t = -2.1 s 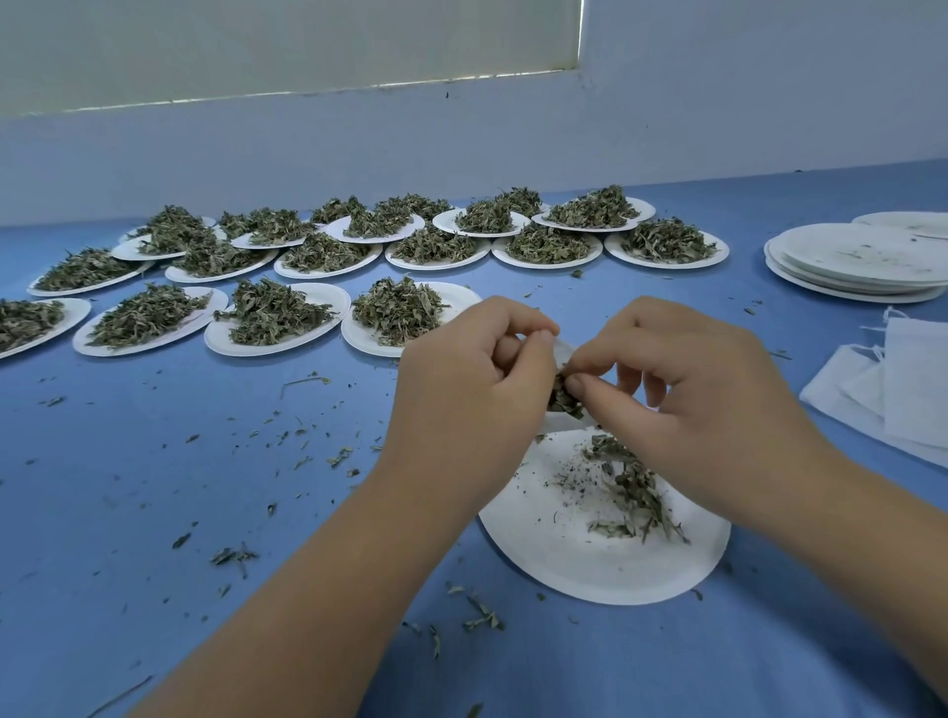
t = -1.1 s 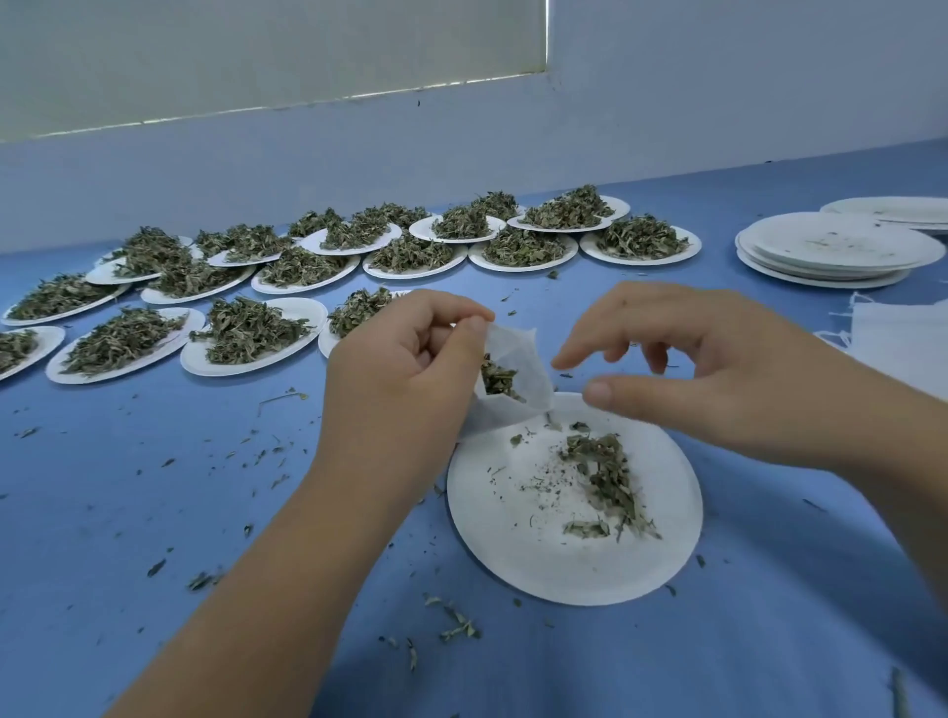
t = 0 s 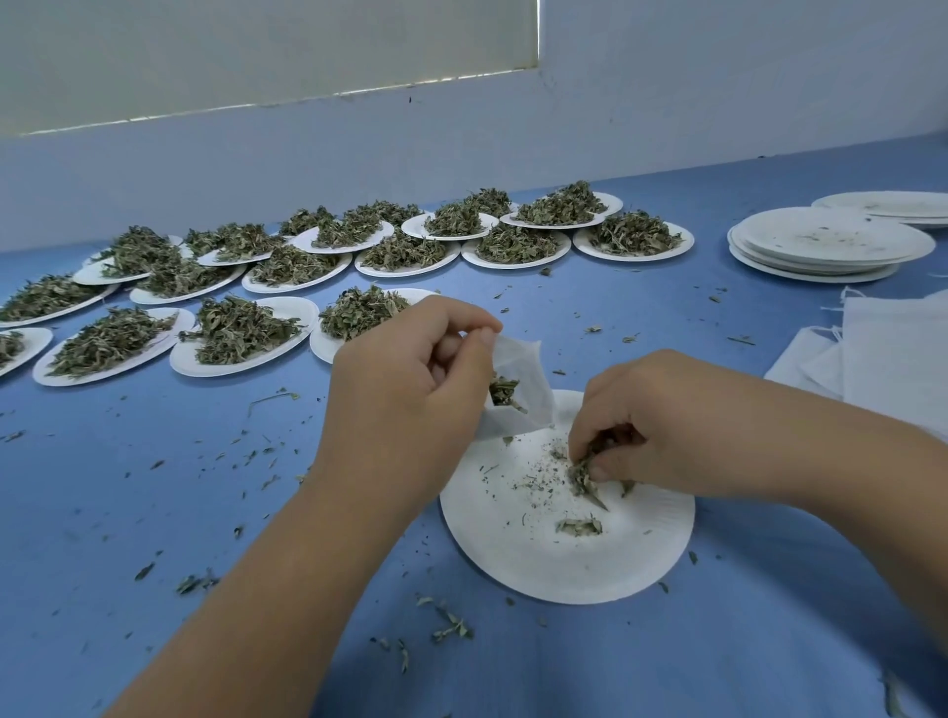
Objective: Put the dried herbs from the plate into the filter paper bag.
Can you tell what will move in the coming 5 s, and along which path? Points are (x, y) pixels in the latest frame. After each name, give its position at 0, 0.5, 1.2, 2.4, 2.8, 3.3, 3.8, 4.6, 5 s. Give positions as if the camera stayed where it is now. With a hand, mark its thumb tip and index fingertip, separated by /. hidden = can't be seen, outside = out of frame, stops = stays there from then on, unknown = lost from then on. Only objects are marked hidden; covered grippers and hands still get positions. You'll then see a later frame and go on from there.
white filter paper bag: (512, 391) (520, 394) (534, 418) (495, 366) (494, 366) (500, 375) (505, 379) (508, 382) (512, 384)
pinch of dried herbs: (600, 456) (624, 423) (550, 384) (509, 371) (507, 370) (511, 378) (513, 384) (517, 391) (519, 394)
left hand: (484, 329)/(508, 332) (495, 334)/(520, 339) (514, 356)/(538, 364) (455, 306)/(477, 310) (453, 307)/(475, 310) (458, 312)/(484, 318) (463, 315)/(489, 319) (472, 317)/(495, 322) (476, 319)/(500, 326)
right hand: (577, 469)/(561, 469) (593, 431)/(590, 430) (533, 407)/(529, 386) (575, 338)/(534, 339) (587, 412)/(520, 404) (591, 420)/(510, 408) (573, 447)/(528, 450) (548, 532)/(544, 497) (549, 511)/(509, 498)

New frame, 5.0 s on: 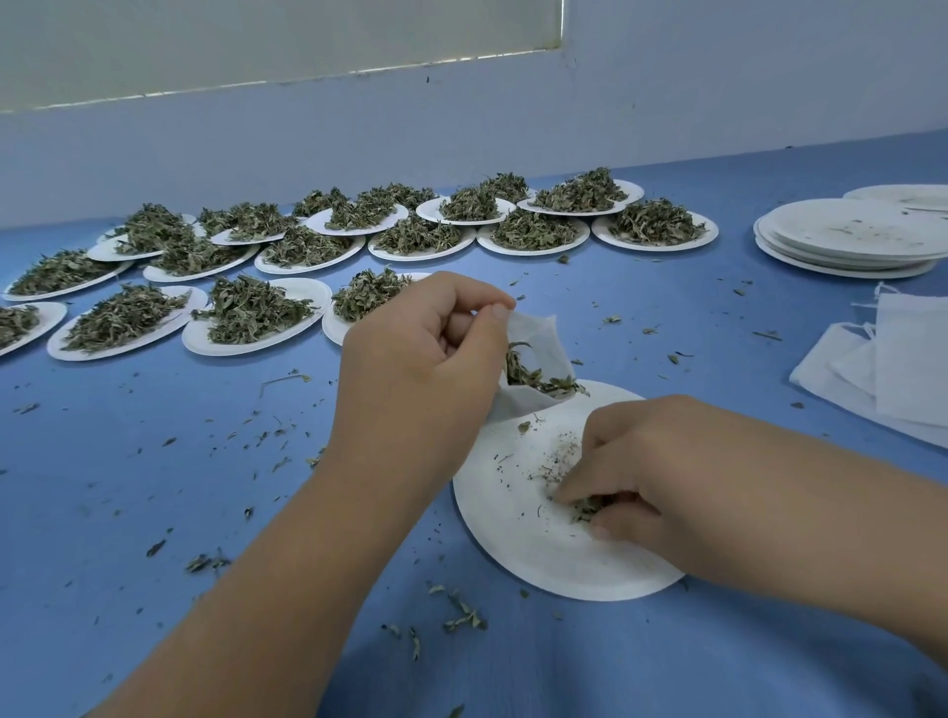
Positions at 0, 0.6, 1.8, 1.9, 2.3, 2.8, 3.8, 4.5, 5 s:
white filter paper bag: (533, 370) (510, 348) (490, 352) (494, 356) (493, 346) (509, 353) (514, 366) (549, 377) (562, 424)
pinch of dried herbs: (542, 380) (518, 349) hidden hidden hidden hidden hidden hidden hidden
pinch of dried herbs: (595, 505) (613, 479) (490, 339) (502, 346) (507, 349) (512, 361) (524, 366) hidden hidden
left hand: (498, 303)/(523, 310) (468, 285)/(492, 291) (463, 288)/(486, 294) (467, 289)/(486, 295) (462, 280)/(481, 287) (480, 294)/(501, 299) (492, 290)/(514, 291) (529, 320)/(559, 325) (552, 331)/(577, 337)
right hand: (566, 502)/(524, 488) (597, 493)/(570, 512) (472, 347)/(497, 350) (478, 324)/(483, 337) (531, 388)/(540, 336) (532, 362)/(541, 370) (495, 320)/(517, 332) (517, 368)/(502, 363) (524, 359)/(545, 363)

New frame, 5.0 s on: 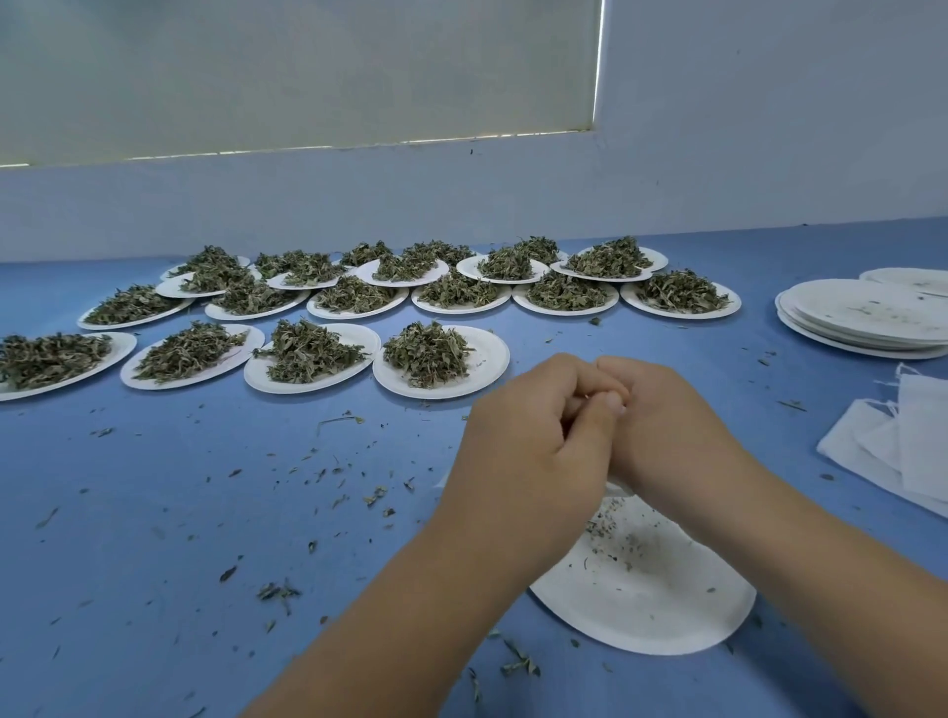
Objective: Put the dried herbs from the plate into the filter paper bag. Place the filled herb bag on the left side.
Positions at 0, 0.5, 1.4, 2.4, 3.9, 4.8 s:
white filter paper bag: (613, 483) (609, 446) (547, 412) outside outside hidden
left hand: (608, 398)/(632, 406) (591, 376)/(615, 387) (528, 336)/(536, 299) outside outside (476, 472)/(495, 463)
right hand: (574, 419)/(597, 425) (569, 443)/(560, 423) (511, 470)/(512, 389) outside outside (548, 399)/(526, 410)

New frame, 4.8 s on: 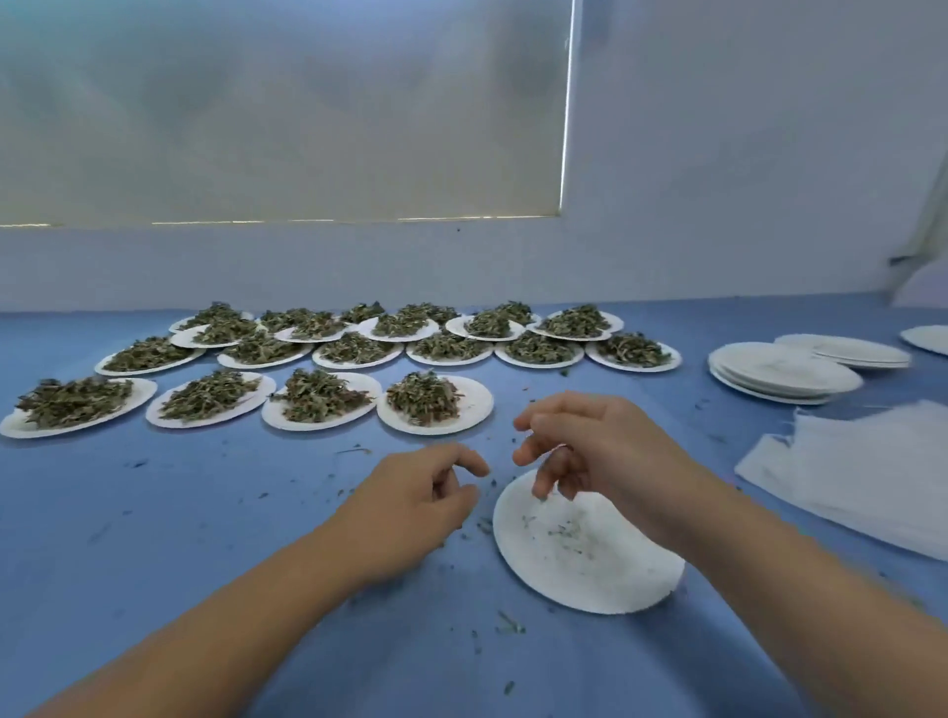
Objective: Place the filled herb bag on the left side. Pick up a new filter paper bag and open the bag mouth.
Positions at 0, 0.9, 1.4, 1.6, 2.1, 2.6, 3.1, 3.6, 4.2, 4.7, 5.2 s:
white paper plate: (588, 539) (670, 425) (788, 346) (774, 363) stops
white filter paper bag: (859, 466) (859, 466) (859, 466) (859, 466) (889, 458) (878, 460) (626, 367) (396, 437) (304, 402) (320, 421) (333, 420)
white paper plate: (436, 406) (436, 406) (436, 406) (436, 406) (436, 406) (436, 406) (436, 406) (436, 406) (436, 406) (453, 409) (454, 404)
left hand: (475, 484)/(490, 476) (579, 401)/(574, 383) (584, 443)/(593, 428) (583, 439)/(588, 422) (586, 441)/(588, 418) (583, 439)/(583, 414) (461, 351)/(481, 395) (382, 412)/(394, 428) (344, 409)/(365, 415) (337, 422)/(334, 415) (326, 434)/(320, 427)
right hand: (530, 425)/(514, 432) (762, 426)/(748, 424) (837, 362)/(834, 359) (844, 360)/(836, 365) (777, 448)/(817, 452) (800, 443)/(826, 452) (617, 372)/(611, 374) (451, 418)/(442, 420) (378, 425)/(370, 424) (487, 397)/(497, 403) (500, 406)/(498, 403)

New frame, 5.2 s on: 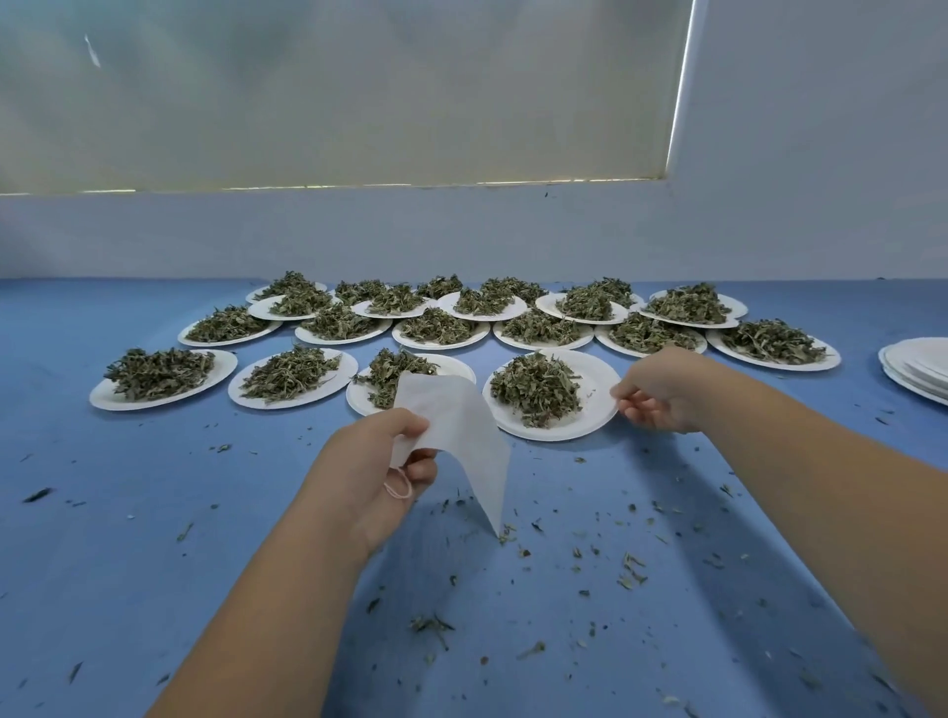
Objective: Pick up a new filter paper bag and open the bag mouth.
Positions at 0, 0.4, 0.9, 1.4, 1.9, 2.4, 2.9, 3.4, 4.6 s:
white filter paper bag: (462, 429) (468, 411) (585, 364) (636, 357) (634, 392) (650, 407) (643, 429) (676, 388) (617, 386)
white paper plate: (551, 395) (642, 446) (715, 568) (721, 578) stops
clump of dried herbs: (535, 386) (622, 434) (692, 555) (700, 559) stops
left hand: (430, 433)/(424, 426) (431, 391)/(449, 388) (533, 320)/(524, 360) (609, 352)/(587, 363) (617, 419)/(607, 412) (658, 426)/(651, 433) (619, 394)/(616, 400) (660, 399)/(660, 395) (584, 373)/(595, 377)
right hand: (620, 406)/(619, 401) (714, 444)/(714, 451) (779, 512)/(783, 518) (639, 353)/(623, 345) (651, 432)/(616, 399) (663, 413)/(655, 429) (669, 440)/(655, 416) (658, 404)/(654, 393) (659, 479)/(635, 432)

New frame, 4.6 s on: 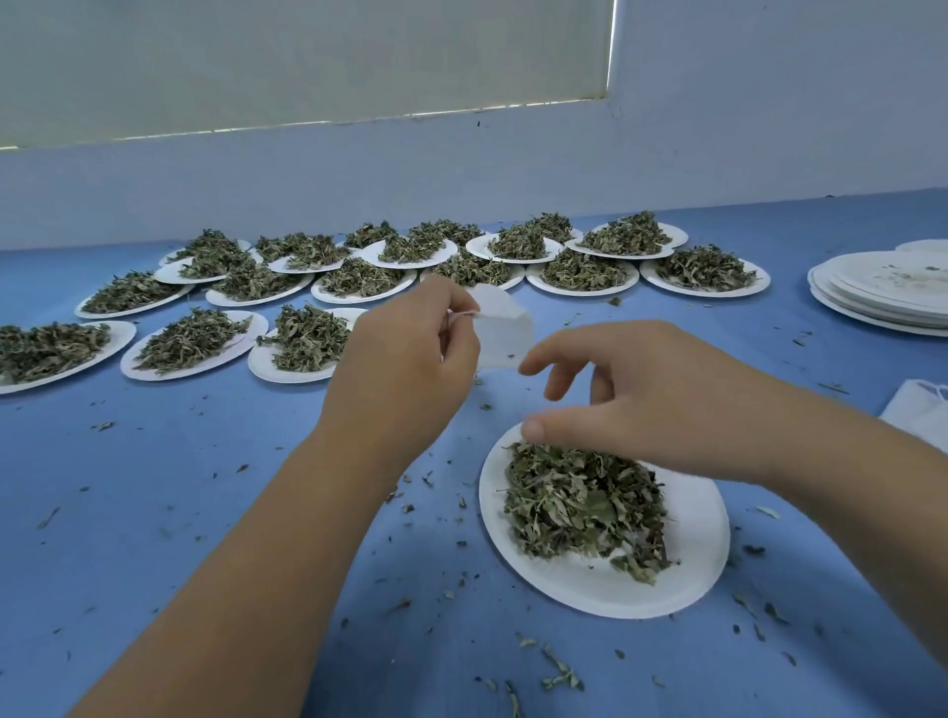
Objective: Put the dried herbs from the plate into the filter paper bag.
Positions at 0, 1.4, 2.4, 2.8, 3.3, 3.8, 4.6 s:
white filter paper bag: (499, 326) (508, 351) (524, 340) (545, 355) (546, 377) (543, 390) (546, 406)
clump of dried herbs: (582, 500) (550, 489) (573, 390) (571, 392) (573, 390) (557, 415) (564, 424)
left hand: (460, 314)/(472, 317) (471, 340)/(482, 338) (503, 343)/(514, 344) (523, 350)/(543, 352) (532, 365)/(558, 381) (539, 372)/(563, 385) (551, 370)/(577, 381)
right hand: (516, 423)/(509, 374) (542, 471)/(522, 474) (561, 371)/(556, 380) (556, 380)/(544, 383) (534, 394)/(546, 373) (543, 406)/(542, 405) (540, 403)/(540, 348)

